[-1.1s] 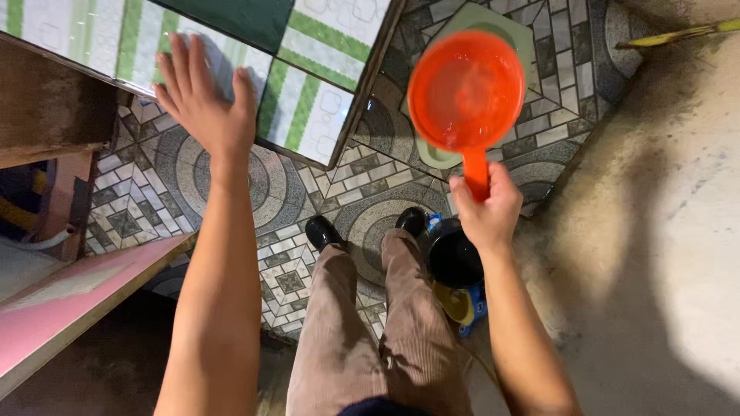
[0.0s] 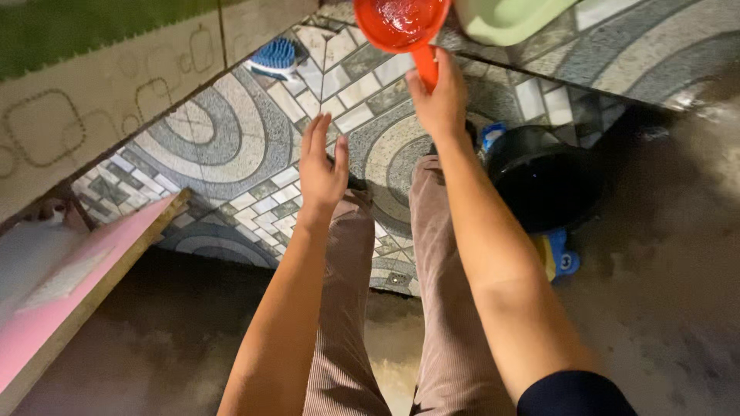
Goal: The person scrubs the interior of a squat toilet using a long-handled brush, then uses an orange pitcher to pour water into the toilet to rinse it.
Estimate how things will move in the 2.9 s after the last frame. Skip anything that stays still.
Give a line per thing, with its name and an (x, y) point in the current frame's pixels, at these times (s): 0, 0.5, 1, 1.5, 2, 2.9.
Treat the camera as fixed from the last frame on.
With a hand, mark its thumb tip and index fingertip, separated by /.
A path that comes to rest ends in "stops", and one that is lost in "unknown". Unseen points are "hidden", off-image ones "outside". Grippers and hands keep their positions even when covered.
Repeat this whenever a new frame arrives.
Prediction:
orange plastic pitcher with handle: (402, 20) outside stops
left hand: (341, 137)/(328, 116) (217, 256)/(194, 230) outside outside outside outside
right hand: (411, 76)/(424, 61) (301, 233)/(282, 194) outside outside outside outside

